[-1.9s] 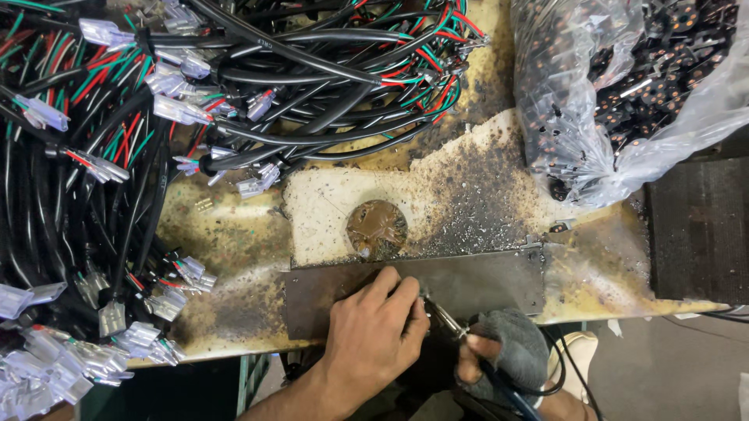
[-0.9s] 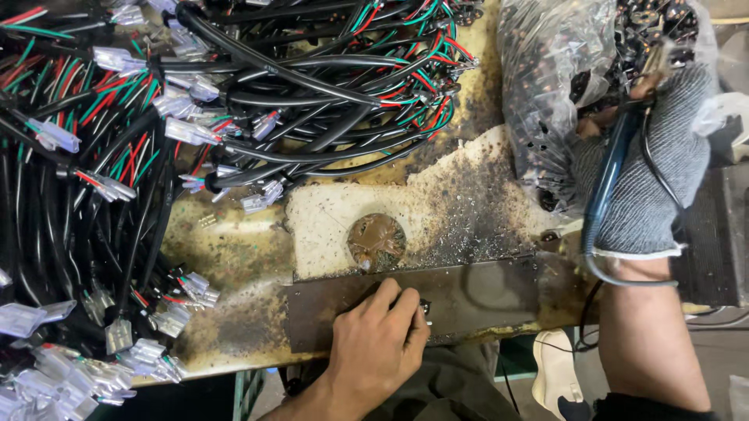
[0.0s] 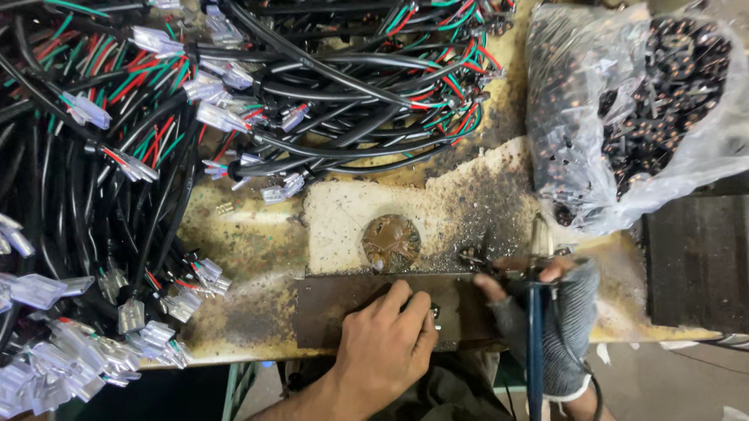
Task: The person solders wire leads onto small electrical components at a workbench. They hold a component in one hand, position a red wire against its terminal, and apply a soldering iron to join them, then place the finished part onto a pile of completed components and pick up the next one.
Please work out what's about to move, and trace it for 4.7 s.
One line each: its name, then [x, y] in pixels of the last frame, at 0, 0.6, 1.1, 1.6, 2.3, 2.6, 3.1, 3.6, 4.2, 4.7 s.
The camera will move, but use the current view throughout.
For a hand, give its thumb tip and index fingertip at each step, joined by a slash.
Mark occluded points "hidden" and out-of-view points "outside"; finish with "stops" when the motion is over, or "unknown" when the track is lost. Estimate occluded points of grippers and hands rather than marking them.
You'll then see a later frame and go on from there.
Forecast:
blue-handled soldering iron: [535, 318] [496, 342] [516, 319] [493, 369] [563, 306] [591, 308] [614, 292] [612, 307] [648, 238] [569, 226]
clear plastic bag of black components: [634, 115] [634, 115] [634, 115] [634, 115] [634, 115] [634, 115] [634, 115] [634, 115] [650, 104] [632, 116]
black cable with colored leads and clear connectors: [429, 318] [429, 319] [431, 315] [411, 319] [427, 315] stops
right hand: [485, 283]/[531, 275] [529, 297]/[502, 307] [518, 286]/[506, 272] [483, 335]/[497, 301] [541, 247]/[556, 261] [562, 242]/[576, 255] [595, 230]/[609, 242] [590, 240]/[607, 260] [628, 181]/[664, 177] [569, 178]/[594, 183]

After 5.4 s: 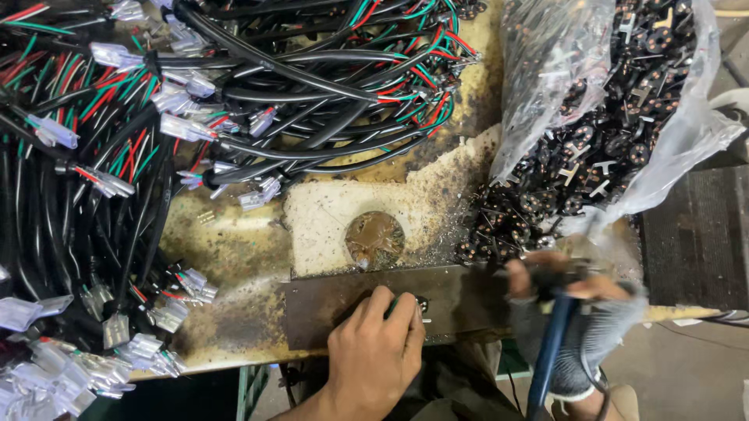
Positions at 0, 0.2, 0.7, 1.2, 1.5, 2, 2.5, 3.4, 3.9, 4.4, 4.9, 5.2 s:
blue-handled soldering iron: [557, 327] [485, 315] [489, 326] [482, 327] [503, 327] [507, 328] [496, 319] [507, 318] [526, 321] [505, 329] [487, 335] [490, 331]
black cable with colored leads and clear connectors: [418, 309] [406, 306] [380, 323] [394, 318] [369, 328] outside stops
black cable with colored leads and clear connectors: hidden hidden hidden hidden hidden hidden outside outside [429, 351] [410, 327] stops
left hand: [417, 315]/[407, 316] [409, 315]/[397, 312] [397, 312]/[392, 297] [395, 315]/[392, 300] [375, 324]/[359, 287] [137, 167]/[64, 186] [69, 102]/[45, 112] [15, 265]/[59, 252] [402, 380]/[376, 376] [424, 330]/[421, 320] [420, 313]/[416, 327] [423, 318]/[419, 338]
right hand: [548, 271]/[560, 277] [509, 263]/[485, 272] [476, 284]/[472, 275] [447, 299]/[485, 279] [478, 314]/[506, 291] [477, 306]/[495, 282] [463, 291]/[489, 281] [478, 296]/[504, 281] [476, 305]/[515, 289] [454, 312]/[487, 295] [451, 325]/[478, 300] [447, 317]/[483, 299]

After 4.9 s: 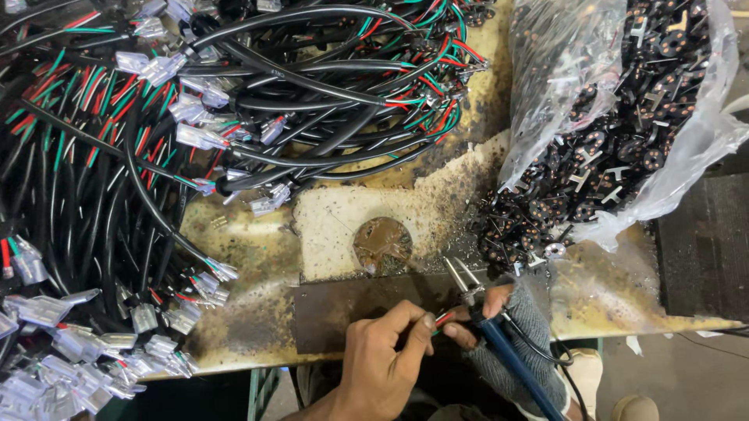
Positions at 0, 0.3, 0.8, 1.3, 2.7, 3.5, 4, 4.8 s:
blue-handled soldering iron: [497, 341] [500, 337] [510, 339] [509, 341] [508, 397] [526, 391] [517, 401] [544, 389]
black cable with colored leads and clear connectors: [412, 332] [415, 332] [401, 336] [382, 307] [415, 339] [423, 340] stops
left hand: [429, 318]/[424, 332] [431, 323]/[428, 343] [432, 329]/[422, 322] [397, 301]/[389, 294] [436, 331]/[423, 330] [440, 331]/[426, 330] stops
right hand: [460, 331]/[488, 305] [457, 323]/[493, 304] [459, 321]/[498, 298] [461, 331]/[499, 305] [473, 403]/[491, 380] [508, 368]/[517, 354] [496, 384]/[504, 377] [526, 368]/[533, 357]

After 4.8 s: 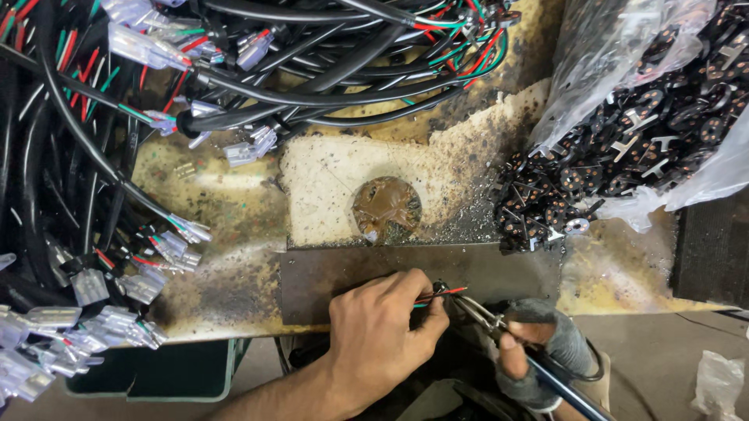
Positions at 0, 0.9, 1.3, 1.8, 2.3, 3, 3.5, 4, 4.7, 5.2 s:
blue-handled soldering iron: [532, 357] [535, 362] [528, 366] [532, 370] [513, 364] [494, 360] [518, 342] [533, 319] [497, 314] [498, 317]
left hand: [440, 301]/[424, 297] [439, 304]/[421, 301] [438, 304]/[420, 301] [440, 302]/[423, 300] [440, 301]/[423, 299] [443, 303]/[423, 300] [442, 304]/[422, 297] [424, 301]/[429, 284] [427, 291]/[422, 282] [429, 308]/[425, 296]
right hand: [516, 336]/[524, 326] [514, 340]/[525, 330] [484, 337]/[492, 344] [512, 350]/[525, 336] [497, 331]/[497, 318] [467, 338]/[487, 330] [473, 310]/[500, 297] [475, 301]/[527, 274] [443, 311]/[484, 278] [447, 290]/[492, 276]

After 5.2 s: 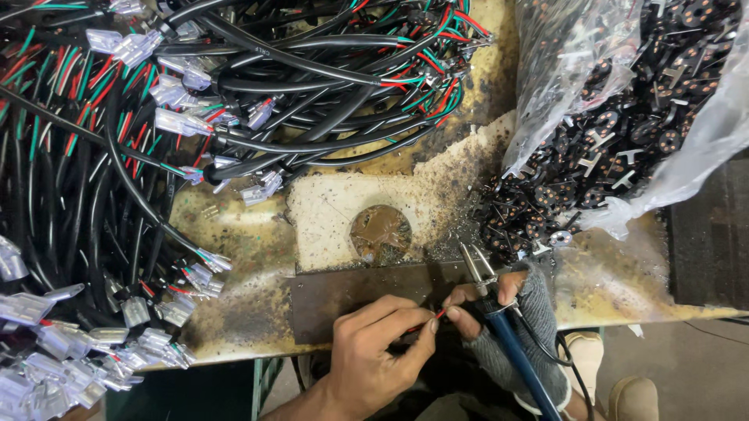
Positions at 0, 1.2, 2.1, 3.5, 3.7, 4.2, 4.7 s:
blue-handled soldering iron: [506, 334] [469, 346] [491, 395] [508, 390] [520, 389] [532, 381] [514, 395]
black cable with colored leads and clear connectors: [412, 332] [398, 341] [410, 336] [413, 332] stops
left hand: [431, 325]/[427, 315] [425, 322]/[427, 317] [425, 318]/[411, 326] stops
right hand: [455, 310]/[495, 294] [487, 294]/[462, 306] [465, 369]/[466, 382] [482, 379]/[491, 363] [492, 359]/[500, 347] [493, 360]/[500, 350] [489, 362]/[499, 355]

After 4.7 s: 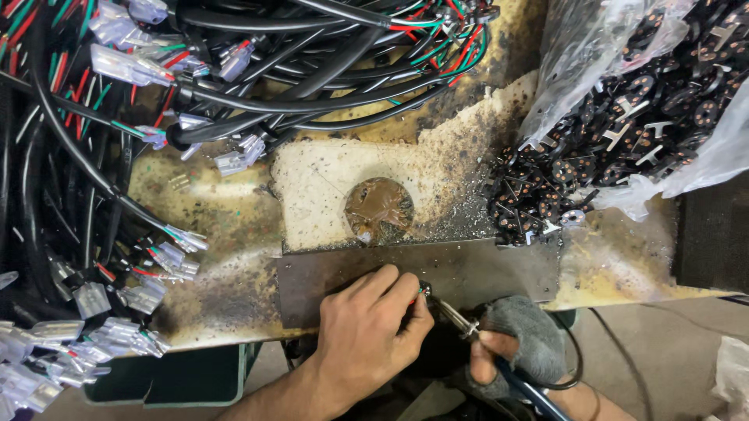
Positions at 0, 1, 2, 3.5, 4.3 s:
blue-handled soldering iron: [506, 370] [510, 354] [513, 287] [548, 272] [486, 305]
black cable with colored leads and clear connectors: [410, 309] [409, 314] [416, 292] [427, 283] [400, 291]
small round black component with metal tab: [425, 289] [425, 294] [429, 280] [436, 273] [430, 276]
small round black component with metal tab: hidden hidden [447, 246] hidden [449, 270]
left hand: [422, 299]/[406, 302] [421, 300]/[407, 304] [426, 287]/[411, 287] [435, 282]/[421, 283] [419, 289]/[398, 268]
right hand: [482, 337]/[492, 330] [504, 314]/[497, 307] [497, 256]/[508, 242] [528, 257]/[536, 233] [445, 273]/[491, 263]

